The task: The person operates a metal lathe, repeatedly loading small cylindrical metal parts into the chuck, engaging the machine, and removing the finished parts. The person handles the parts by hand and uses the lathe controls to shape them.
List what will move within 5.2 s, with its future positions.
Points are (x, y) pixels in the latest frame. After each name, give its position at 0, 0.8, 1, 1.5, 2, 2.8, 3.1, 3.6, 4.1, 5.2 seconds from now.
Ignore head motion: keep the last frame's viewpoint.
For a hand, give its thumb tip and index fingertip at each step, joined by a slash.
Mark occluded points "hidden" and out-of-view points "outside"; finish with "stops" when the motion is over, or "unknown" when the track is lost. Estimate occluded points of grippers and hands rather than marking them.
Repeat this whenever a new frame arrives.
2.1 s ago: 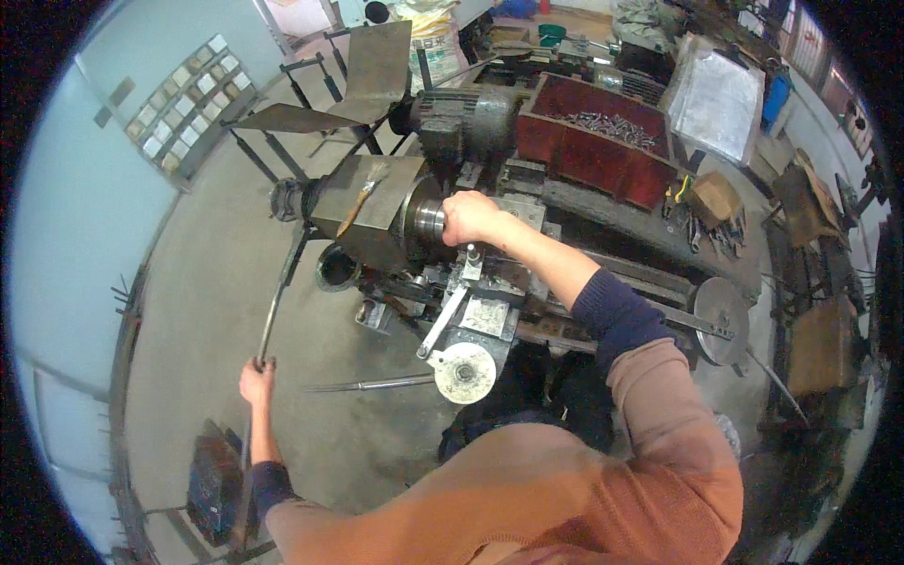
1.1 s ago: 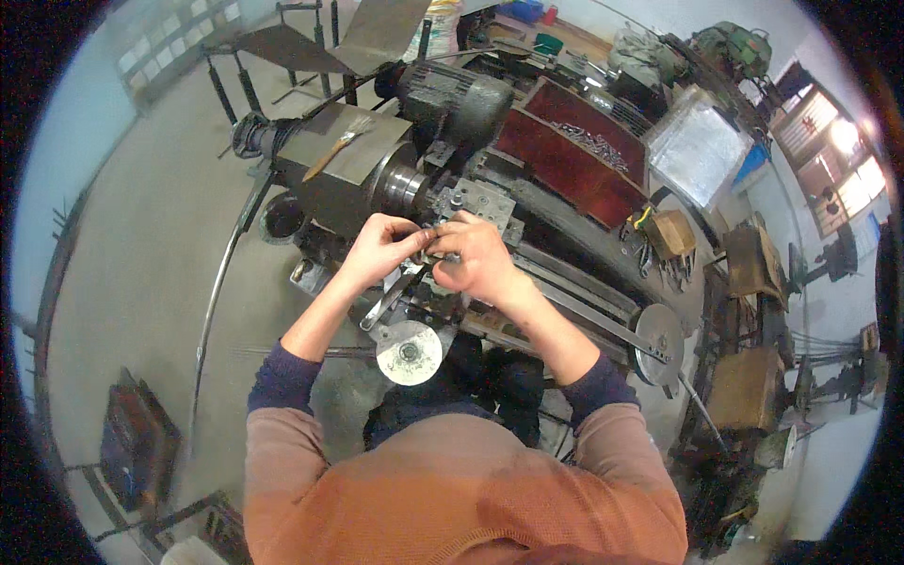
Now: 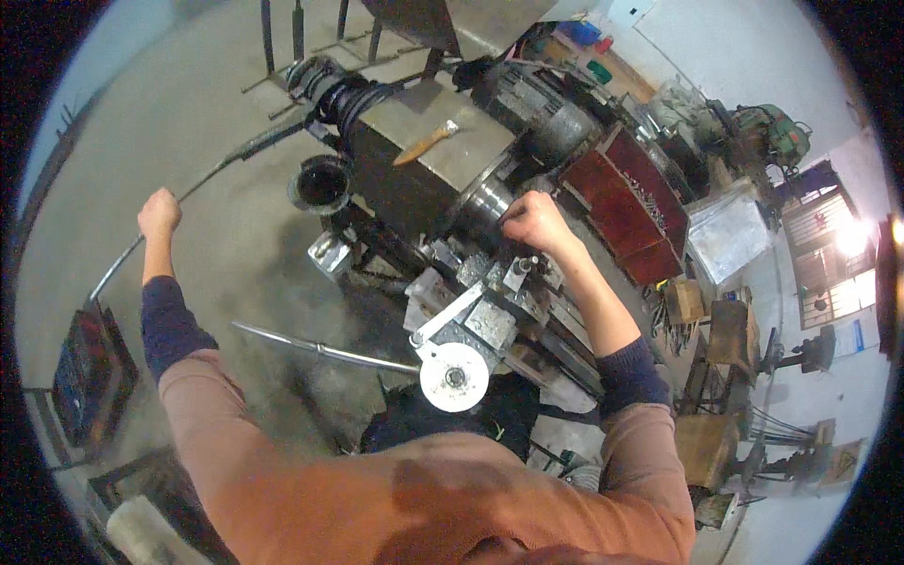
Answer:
long curved steel collet lever: (192, 188) (247, 202) stops
steel feed lever with pale disc: (353, 357) (353, 357) (353, 357) (357, 353) (355, 357) (361, 344) (362, 345) (384, 302) stops
steel feed lever with large grey disc: (668, 441) (668, 441) (668, 441) (671, 442) (649, 445) (634, 452) (641, 450) (637, 454) (642, 449) (664, 444)
lathe carriage with tool slide: (516, 294) (516, 294) (516, 294) (516, 294) (510, 279) (517, 276) (517, 276) (518, 265) (521, 266) (527, 269)
left hand: (166, 206)/(165, 199) (303, 232)/(307, 224) (289, 236)/(291, 219) (246, 294)/(244, 294) (234, 317)/(240, 307) (235, 278)/(238, 268) (250, 280)/(246, 281) (320, 211)/(314, 208) (320, 210)/(314, 204) (319, 254)/(315, 239)
right hand: (507, 224)/(504, 217) (632, 451)/(653, 441) (648, 455)/(673, 442) (669, 416)/(682, 395) (640, 471)/(645, 471) (616, 483)/(623, 483) (633, 474)/(643, 473) (624, 479)/(631, 484) (640, 470)/(647, 474) (612, 449)/(620, 439)

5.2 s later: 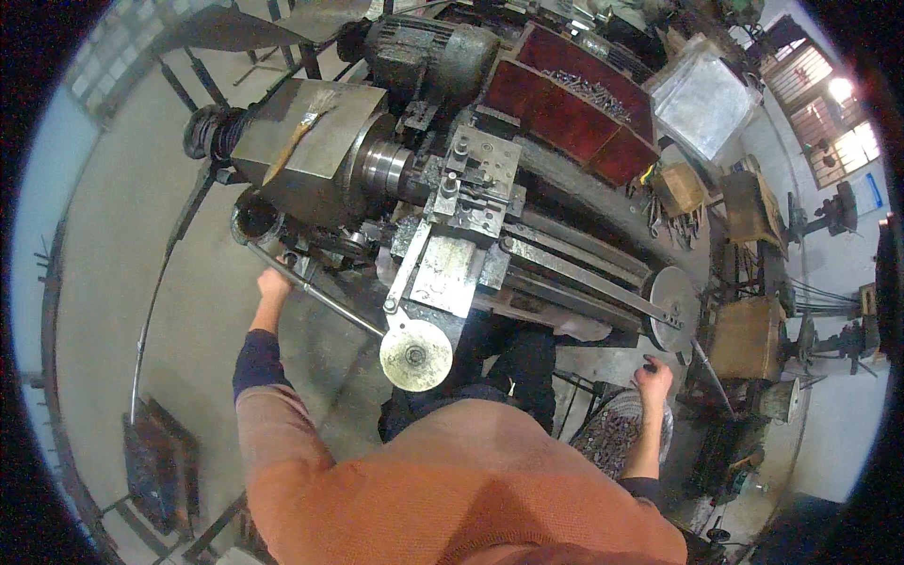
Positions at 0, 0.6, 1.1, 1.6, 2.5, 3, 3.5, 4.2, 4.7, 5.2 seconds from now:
long curved steel collet lever: (161, 280) (155, 284) (198, 303) (151, 291) stops
small cylindrical metal part: (421, 175) (416, 171) (406, 171) (522, 198) hidden hidden hidden hidden hidden hidden
small cylindrical metal part: hidden hidden hidden hidden hidden hidden hidden (593, 342) (519, 300) (416, 170)
left hand: (290, 278)/(281, 266) (148, 270)/(135, 264) (206, 330)/(191, 337) (247, 257)/(237, 243) (250, 24)/(240, 16) (269, 258)/(271, 247) (286, 253)/(285, 235) (557, 324)/(545, 310) (517, 300)/(500, 303) (180, 298)/(167, 283)
right hand: (643, 369)/(650, 356) (437, 191)/(435, 171) (427, 178)/(435, 165) (551, 226)/(536, 203) outside (650, 420)/(655, 413) (626, 413)/(631, 415) (597, 383)/(593, 350) (541, 336)/(527, 318) (427, 189)/(419, 176)

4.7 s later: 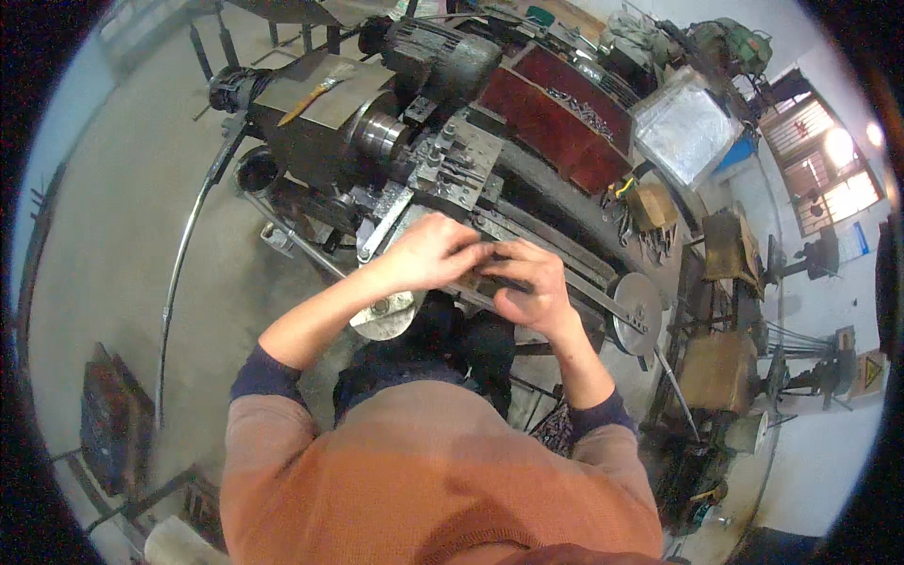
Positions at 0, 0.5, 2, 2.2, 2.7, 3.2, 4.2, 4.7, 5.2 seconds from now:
steel feed lever with pale disc: (308, 246) (308, 246) (308, 246) (308, 246) (317, 257) (319, 255) (290, 309) stops
steel feed lever with large grey disc: (662, 360) (662, 360) (662, 360) (662, 353) (649, 377) (639, 383) (643, 382) (646, 374) (666, 373)
lathe carriage with tool slide: (445, 186) (445, 186) (445, 186) (445, 186) (444, 188) (448, 186) (435, 213) (430, 213) (439, 218)
small cylindrical metal part: (484, 256) (412, 145) stops
left hand: (482, 254)/(467, 259) (180, 214)/(172, 200) (262, 230)/(260, 226) (248, 229)/(244, 222) (270, 194)/(270, 198) (273, 196)/(273, 197) (204, 296)/(201, 292) (201, 287)/(200, 287) (222, 261)/(213, 258)
right hand: (501, 293)/(490, 271) (420, 162)/(415, 151) (607, 275)/(610, 254) (655, 332)/(660, 322) (645, 407)/(650, 407) (626, 418)/(635, 421) (635, 420)/(642, 427) (638, 412)/(647, 420) (659, 388)/(678, 386)

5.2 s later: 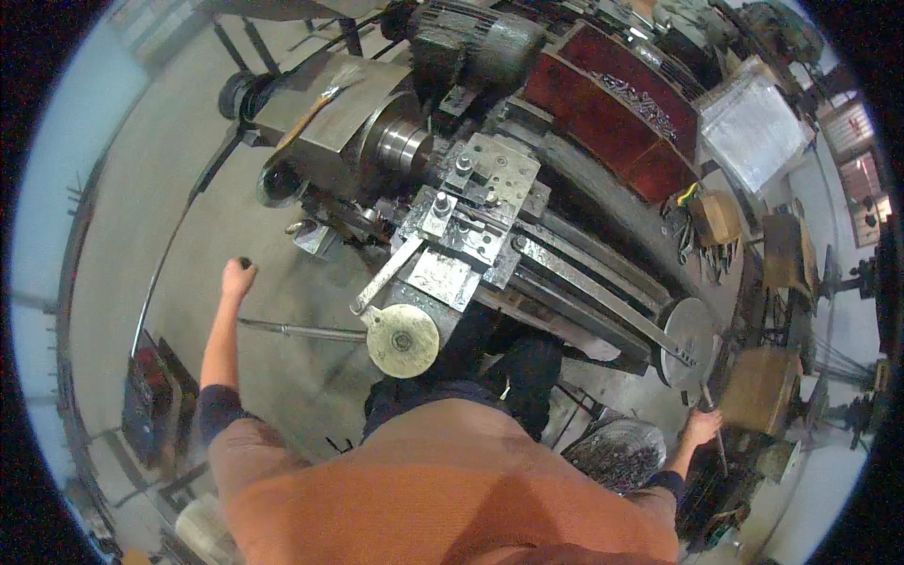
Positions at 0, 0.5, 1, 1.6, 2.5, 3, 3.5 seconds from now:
long curved steel collet lever: (175, 234) (175, 234) (175, 234) (206, 262) (184, 284) (184, 284) (197, 246)
small cylindrical metal part: (434, 158) (434, 158) (434, 158) (427, 147) (402, 211) (435, 154) (434, 159)
left hand: (249, 272)/(241, 269) (311, 235)/(304, 235) (268, 234)/(264, 225) (215, 277)/(201, 279) (401, 200)/(406, 223) (194, 234)/(189, 227) (192, 283)/(186, 283)
right hand: (698, 406)/(717, 405) (645, 414)/(662, 406) (626, 251)/(630, 216) (429, 157)/(435, 149) (423, 247)/(411, 226) (446, 168)/(437, 157) (438, 167)/(441, 160)

